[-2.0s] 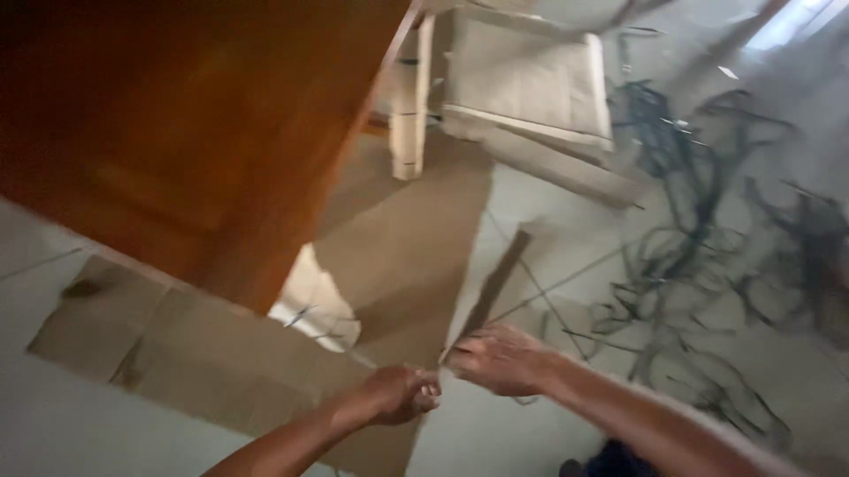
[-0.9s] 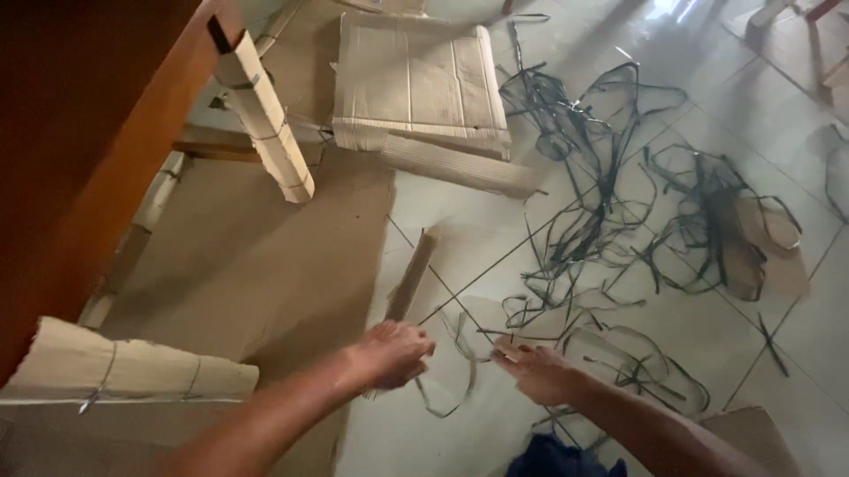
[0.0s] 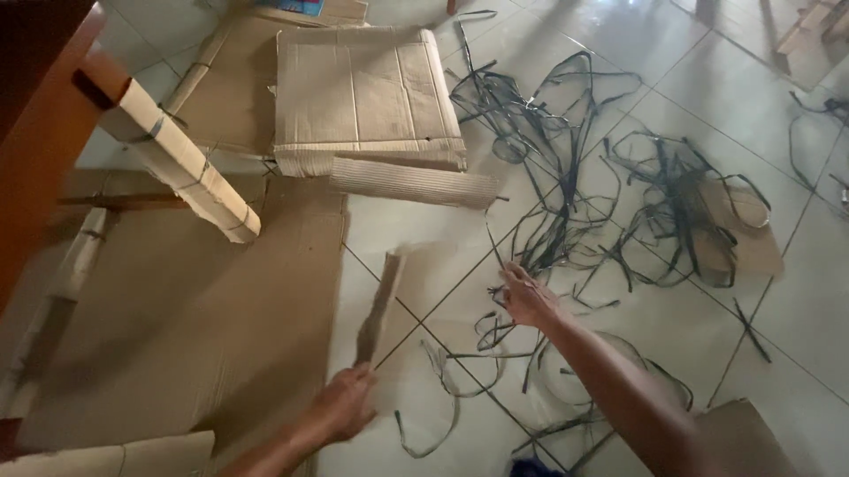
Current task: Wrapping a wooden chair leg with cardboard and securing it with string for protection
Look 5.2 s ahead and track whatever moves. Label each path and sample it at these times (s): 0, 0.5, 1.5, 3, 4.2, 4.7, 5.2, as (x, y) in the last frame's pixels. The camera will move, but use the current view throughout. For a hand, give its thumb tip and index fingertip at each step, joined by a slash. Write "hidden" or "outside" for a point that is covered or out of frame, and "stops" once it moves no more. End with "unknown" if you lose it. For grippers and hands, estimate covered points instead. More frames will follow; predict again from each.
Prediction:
short piece of black string: (496, 252) (487, 268) (261, 353) (266, 473) (203, 438) (216, 431) (204, 438)
narrow brown cardboard strip: (377, 318) (396, 331) (393, 339) stops
left hand: (372, 410)/(375, 381) (402, 416)/(411, 397) (245, 378)/(253, 389) outside (116, 476)/(117, 437) (122, 471)/(127, 474) (149, 459)/(150, 454)
right hand: (509, 294)/(502, 269) (492, 288)/(484, 281) (408, 352)/(409, 354) (290, 446)/(309, 444) (217, 394)/(217, 389) (239, 384)/(244, 381) (186, 410)/(184, 396)

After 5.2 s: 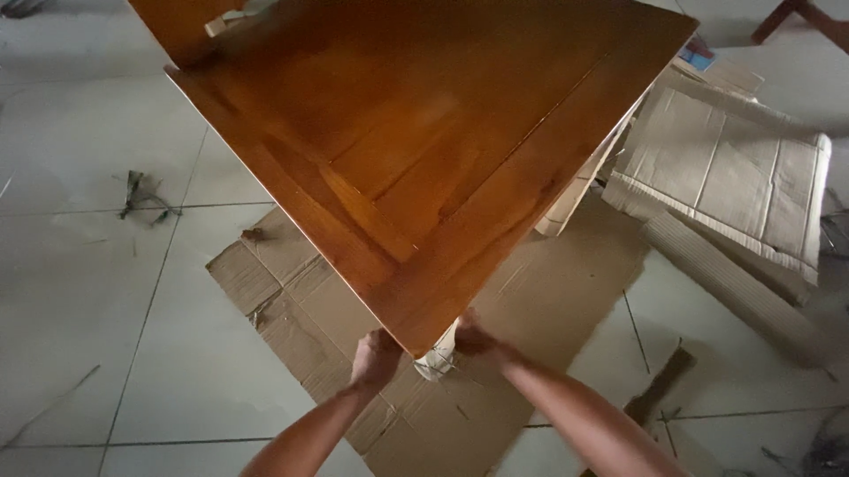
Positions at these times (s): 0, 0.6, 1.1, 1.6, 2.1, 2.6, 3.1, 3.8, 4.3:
short piece of black string: (435, 358) (435, 363) (441, 367) (441, 376) (457, 376) (455, 374) (450, 373) (446, 377) (444, 382)
left hand: (400, 344)/(399, 340) (396, 369)/(395, 371) (420, 380)/(422, 380) (434, 378)/(440, 383) (445, 374)/(443, 386) (445, 372)/(440, 382) (443, 373)/(438, 386) (437, 376)/(431, 383) (439, 378)/(438, 389)
right hand: (439, 330)/(437, 317) (461, 353)/(477, 355) (461, 382)/(463, 380) (443, 389)/(438, 385) (481, 382)/(480, 373) (486, 373)/(477, 356) (470, 395)/(458, 372) (463, 402)/(445, 384) (450, 403)/(447, 400)

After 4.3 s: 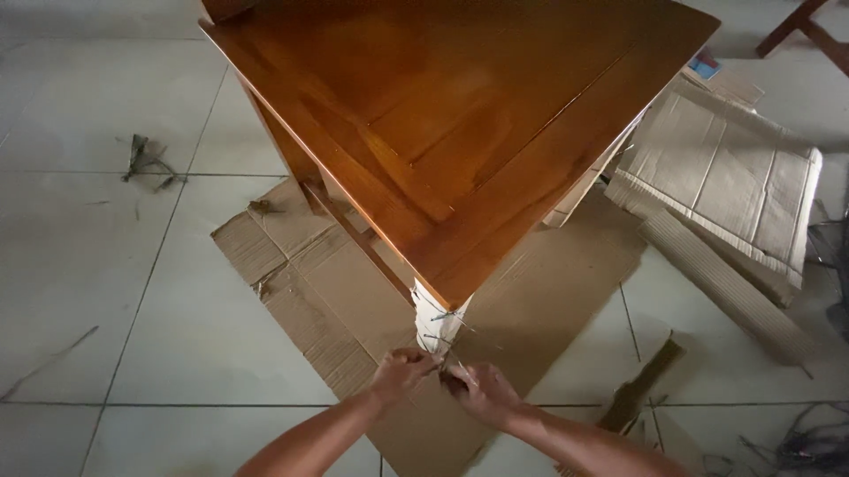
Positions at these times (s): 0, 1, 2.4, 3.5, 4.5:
left hand: (437, 360)/(435, 371) (437, 376)/(437, 383) (417, 344)/(424, 363) (426, 368)/(432, 354) (410, 354)/(417, 353)
right hand: (448, 383)/(445, 380) (433, 359)/(438, 364) (437, 363)/(438, 366) (441, 365)/(439, 360) (464, 356)/(461, 352)

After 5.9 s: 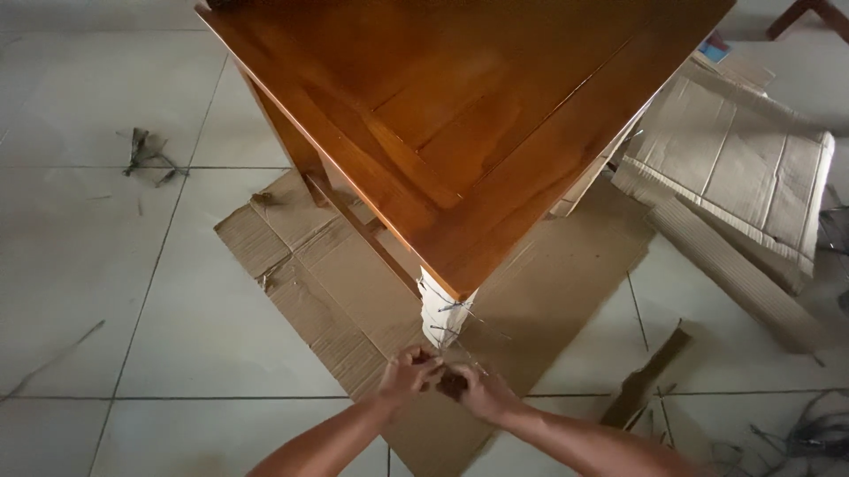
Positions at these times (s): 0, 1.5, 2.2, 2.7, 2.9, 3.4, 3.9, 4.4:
right hand: (446, 386)/(447, 377) (446, 361)/(443, 349) (450, 358)/(447, 348) (451, 358)/(453, 344) (453, 348)/(456, 341) (453, 354)/(452, 347) (455, 358)/(447, 348) (450, 360)/(446, 351)

